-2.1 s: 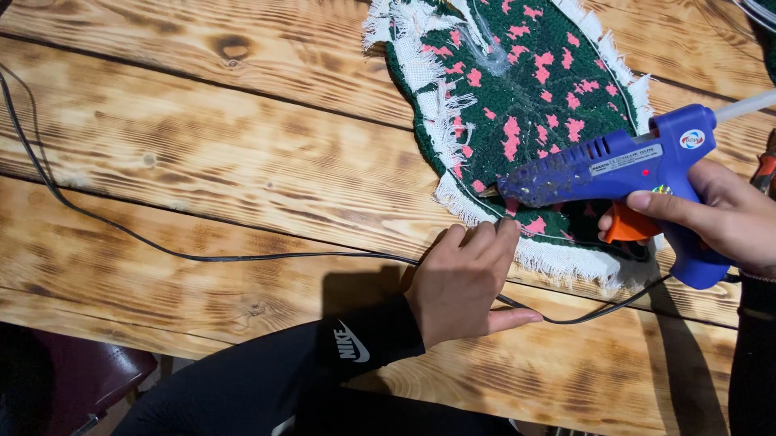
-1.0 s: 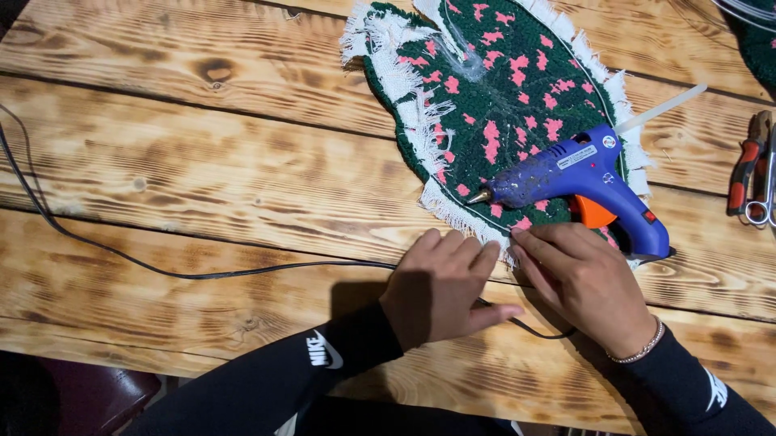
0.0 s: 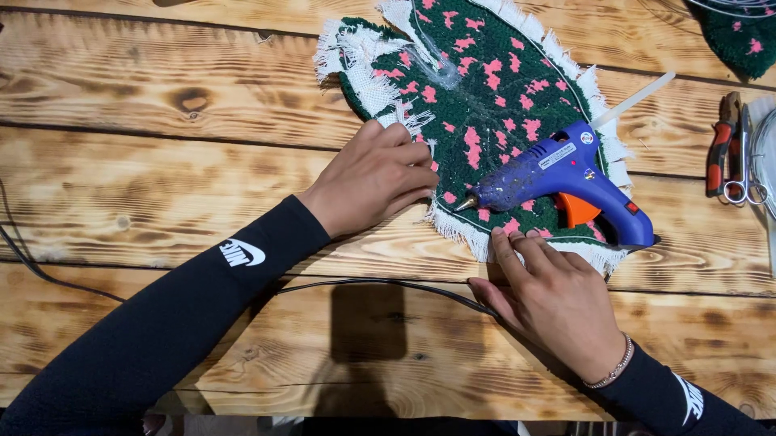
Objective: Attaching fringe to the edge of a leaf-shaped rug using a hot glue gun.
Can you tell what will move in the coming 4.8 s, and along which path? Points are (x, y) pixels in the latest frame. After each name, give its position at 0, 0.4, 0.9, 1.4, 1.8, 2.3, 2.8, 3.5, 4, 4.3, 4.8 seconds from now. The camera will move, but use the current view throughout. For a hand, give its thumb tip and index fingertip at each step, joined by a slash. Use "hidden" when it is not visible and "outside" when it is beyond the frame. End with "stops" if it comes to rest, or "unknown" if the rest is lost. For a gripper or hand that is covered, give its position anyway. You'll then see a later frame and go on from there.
left hand: (428, 200)/(431, 186) (429, 197)/(420, 185) (406, 224)/(420, 206) (413, 224)/(425, 192) (417, 223)/(427, 186) (421, 226)/(427, 185) (422, 214)/(418, 204) (479, 275)/(490, 225) (481, 289)/(451, 298) (479, 280)/(484, 234) (480, 277)/(476, 249)
right hand: (474, 286)/(498, 231) (475, 288)/(499, 232) (480, 289)/(502, 236) (480, 290)/(505, 236) (481, 291)/(502, 234) (481, 290)/(505, 236) (482, 287)/(504, 234) (517, 249)/(521, 234) (429, 202)/(430, 204) (437, 180)/(438, 177) (437, 228)/(409, 209)

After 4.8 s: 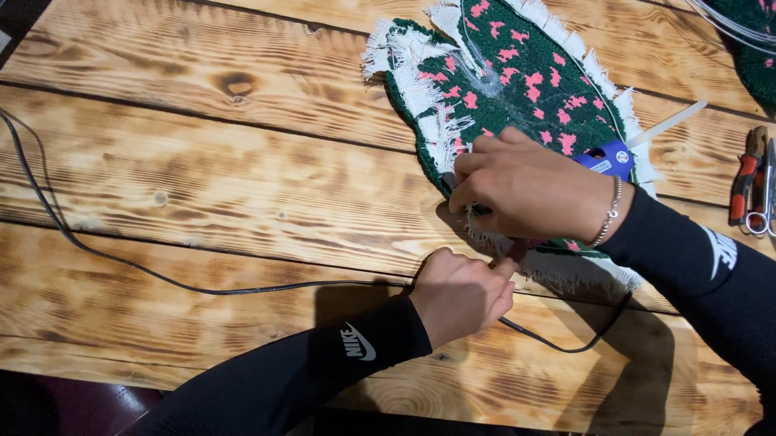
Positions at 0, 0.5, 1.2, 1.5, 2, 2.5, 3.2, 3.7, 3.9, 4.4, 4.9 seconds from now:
left hand: (509, 286)/(504, 258) (507, 289)/(516, 244) (507, 293)/(509, 254) (509, 290)/(514, 251) (510, 291)/(521, 241) (510, 293)/(523, 242) (513, 288)/(525, 242) stops
right hand: (475, 232)/(448, 211) (470, 220)/(469, 216) (465, 209)/(465, 199) (469, 217)/(468, 198) (471, 210)/(467, 196) (474, 203)/(474, 183) (471, 202)/(478, 184) (472, 203)/(472, 189) (462, 202)/(472, 193) (468, 197)/(479, 189) (466, 196)/(479, 191)

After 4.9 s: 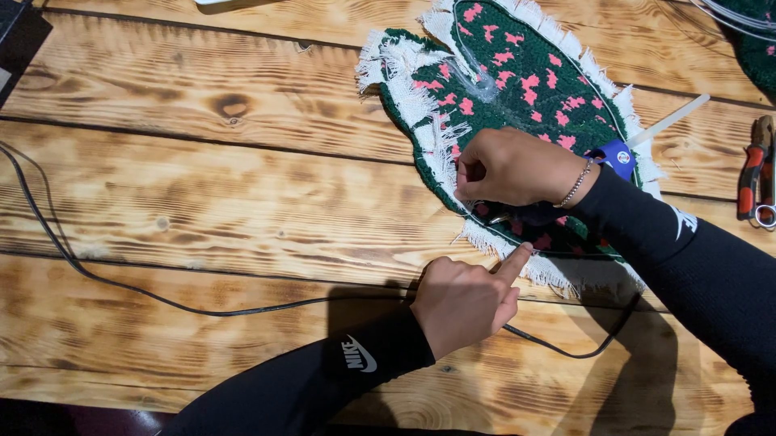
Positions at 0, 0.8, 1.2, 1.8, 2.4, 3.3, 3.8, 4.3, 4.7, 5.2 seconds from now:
blue hot glue gun: (605, 162) (605, 162) (605, 162) (605, 162) (605, 162) (605, 162) (605, 162) (605, 162) (596, 190) (608, 185)
left hand: (511, 291)/(522, 245) (512, 291)/(524, 242) (516, 292)/(525, 245) (518, 293)/(526, 246) (515, 295)/(525, 248) (513, 296)/(524, 248) (512, 279)/(492, 276) (459, 225)/(450, 223) (452, 197)/(445, 200) (457, 224)/(443, 223)
right hand: (457, 199)/(470, 193) (467, 198)/(473, 191) (466, 209)/(477, 198) (469, 208)/(474, 197) (457, 203)/(469, 200) (462, 199)/(474, 195) (510, 155)/(503, 160) (640, 220)/(647, 196) (622, 247)/(631, 201) (639, 246)/(632, 215)

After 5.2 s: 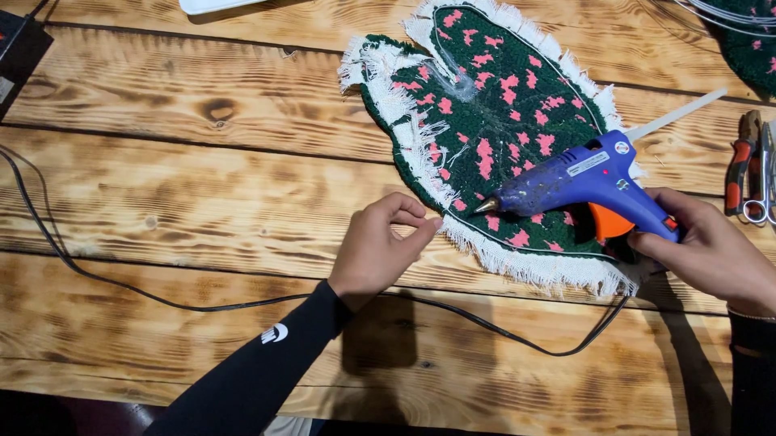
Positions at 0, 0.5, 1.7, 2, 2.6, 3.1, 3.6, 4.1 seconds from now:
blue hot glue gun: (593, 178) (602, 175) (581, 188) (579, 188) (576, 190) (579, 197) stops
left hand: (438, 220)/(426, 220) (465, 266)/(448, 273) (528, 307)/(514, 243) (529, 308)/(515, 243) (528, 307)/(515, 242) (539, 315)/(514, 242) (542, 326)/(510, 238) (544, 329)/(505, 241)
right hand: (630, 240)/(624, 208) (643, 235)/(622, 213) (601, 219)/(583, 196) (597, 218)/(582, 197) (596, 224)/(584, 205) (604, 232)/(589, 219) (602, 232)/(592, 223) (602, 231)/(597, 223)

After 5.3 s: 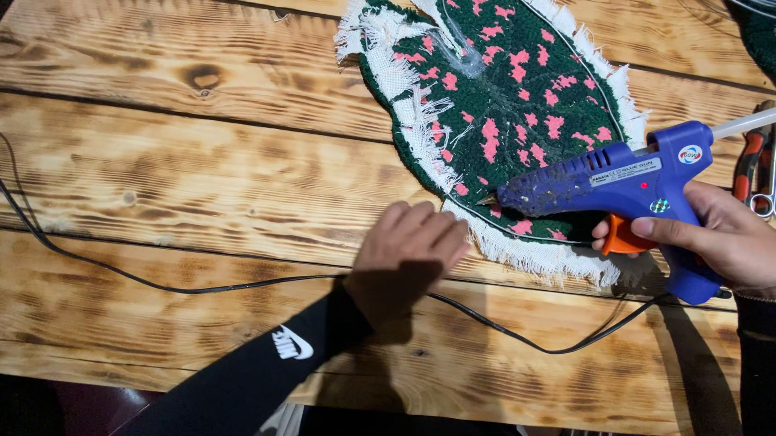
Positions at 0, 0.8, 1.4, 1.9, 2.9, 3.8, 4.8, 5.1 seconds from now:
blue hot glue gun: (632, 187) (624, 185) (614, 177) (621, 181) (635, 183) (619, 174) stops
left hand: (472, 259)/(464, 225) (441, 222)/(443, 215) (441, 220)/(445, 212) (441, 220)/(444, 211) (441, 217)/(447, 204) (439, 218)/(452, 202) (442, 213)/(429, 204) (451, 213)/(440, 202)
right hand: (634, 225)/(613, 212) (629, 225)/(605, 209) (620, 217)/(605, 206) (635, 225)/(621, 214) (658, 222)/(631, 211) (637, 211)/(668, 174) (470, 204)/(478, 193) (469, 205)/(484, 196)

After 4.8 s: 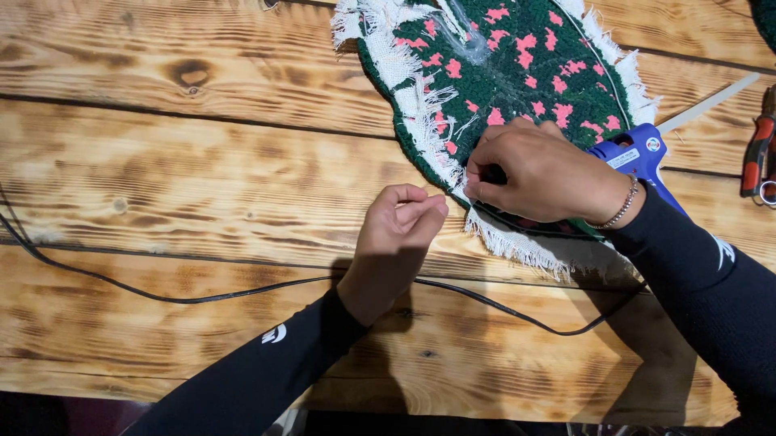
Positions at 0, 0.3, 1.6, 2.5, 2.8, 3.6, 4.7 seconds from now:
left hand: (440, 203)/(427, 194) (449, 203)/(437, 192) (456, 193)/(430, 183) (454, 189)/(429, 183) (450, 190)/(428, 183) (452, 190)/(432, 185) (430, 187)/(423, 179)
right hand: (468, 193)/(475, 182) (468, 194)/(482, 184) (467, 181)/(471, 173) (466, 189)/(481, 163) (462, 187)/(477, 160) (460, 185)/(475, 159) (509, 130)/(495, 149)

